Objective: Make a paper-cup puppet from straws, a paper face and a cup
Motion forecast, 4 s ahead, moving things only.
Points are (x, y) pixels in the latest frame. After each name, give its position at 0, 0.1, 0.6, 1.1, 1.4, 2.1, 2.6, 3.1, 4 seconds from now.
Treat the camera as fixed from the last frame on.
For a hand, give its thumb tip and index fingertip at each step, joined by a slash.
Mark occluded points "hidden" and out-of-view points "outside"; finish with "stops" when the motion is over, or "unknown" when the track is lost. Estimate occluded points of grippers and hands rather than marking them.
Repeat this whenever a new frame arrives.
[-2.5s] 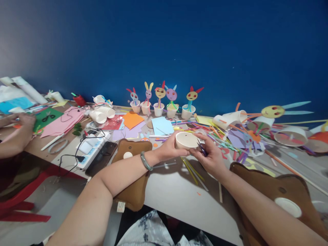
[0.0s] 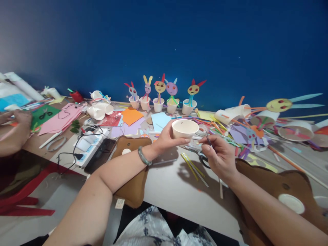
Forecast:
white paper cup: (184, 130) (185, 130) (184, 129) (187, 132) (191, 138) (197, 147) (198, 151) stops
purple-handled thread snips: (209, 141) (209, 142) (209, 141) (216, 141) (220, 142) (230, 141) (223, 140) (222, 143) (219, 143)
left hand: (192, 141)/(183, 121) (193, 142)/(185, 121) (192, 140)/(184, 121) (193, 145)/(186, 123) (195, 153)/(194, 129) (197, 164)/(199, 138) (192, 166)/(199, 138) (192, 170)/(199, 145) (190, 168)/(196, 145)
right hand: (202, 142)/(201, 143) (202, 143)/(201, 143) (203, 142)/(203, 142) (206, 141)/(209, 133) (214, 144)/(218, 139) (221, 139)/(222, 135) (213, 142)/(215, 141) (213, 147)/(211, 142) (209, 146)/(212, 141)

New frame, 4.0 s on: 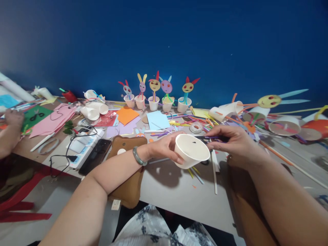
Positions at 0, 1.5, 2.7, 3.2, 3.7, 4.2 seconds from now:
white paper cup: (192, 150) (187, 137) (180, 128) (181, 129) stops
purple-handled thread snips: (212, 139) (205, 140) (213, 147) (204, 153) (201, 157) (198, 157)
left hand: (183, 166)/(190, 142) (192, 154)/(188, 126) (187, 140)/(179, 121) (188, 140)/(179, 122) (189, 141)/(180, 123) (190, 142)/(181, 123)
right hand: (202, 143)/(205, 138) (203, 140)/(209, 138) (205, 149)/(209, 140) (196, 154)/(203, 150) (193, 155)/(197, 151) (193, 157)/(197, 153)

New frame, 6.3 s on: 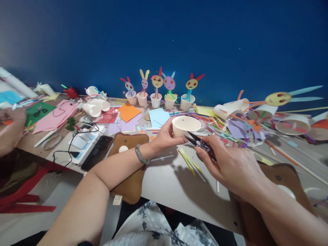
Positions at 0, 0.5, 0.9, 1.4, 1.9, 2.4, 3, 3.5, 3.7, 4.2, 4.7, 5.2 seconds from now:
white paper cup: (186, 127) (185, 127) (183, 126) (182, 124) (181, 124) (179, 123) (179, 124) (179, 125) (179, 124) (179, 121) (179, 122) (181, 123)
purple-handled thread snips: (201, 145) (204, 142) (187, 145) (193, 149) stops
left hand: (192, 141)/(185, 119) (192, 140)/(185, 118) (190, 136)/(182, 117) (189, 135)/(181, 117) (188, 136)/(179, 115) (187, 133)/(177, 111) (189, 136)/(176, 109) (189, 136)/(177, 111) (187, 134)/(176, 113) (185, 132)/(173, 111) (187, 133)/(177, 112) (187, 135)/(178, 114)
right hand: (198, 149)/(201, 142) (200, 147)/(203, 143) (188, 148)/(190, 159) (188, 142)/(189, 156) (188, 142)/(189, 158) (188, 141)/(188, 156) (186, 144)/(189, 163) (185, 144)/(188, 164) (185, 146)/(188, 164) (187, 145)/(187, 162) (188, 144)/(186, 158) (187, 144)/(187, 158)

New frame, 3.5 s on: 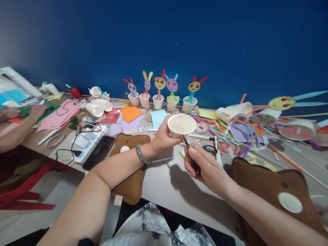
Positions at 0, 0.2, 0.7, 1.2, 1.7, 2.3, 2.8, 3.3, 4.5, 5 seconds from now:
left hand: (191, 137)/(180, 113) (189, 136)/(179, 115) (187, 134)/(175, 113) (189, 135)/(179, 113) (189, 137)/(181, 116) (189, 137)/(181, 115) (184, 135)/(179, 118) (183, 135)/(179, 120) stops
right hand: (187, 146)/(190, 166) (187, 148)/(189, 166) (189, 147)/(189, 163) (190, 146)/(188, 160) (189, 146)/(189, 160) (190, 144)/(189, 158) (188, 140)/(188, 155) stops

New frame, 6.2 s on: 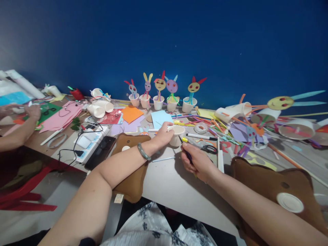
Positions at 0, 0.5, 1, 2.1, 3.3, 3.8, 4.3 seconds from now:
white paper cup: (176, 135) (177, 134) (177, 135) (180, 130) (181, 128) stops
purple-handled thread snips: (186, 150) (187, 149) (188, 148) (186, 141) (185, 139) stops
left hand: (173, 132)/(174, 126) (176, 130)/(176, 135) (178, 134)/(179, 134) stops
right hand: (180, 142)/(183, 153) (182, 141)/(184, 152) (183, 141)/(186, 150) (182, 141)/(187, 152) (182, 141)/(190, 149) stops

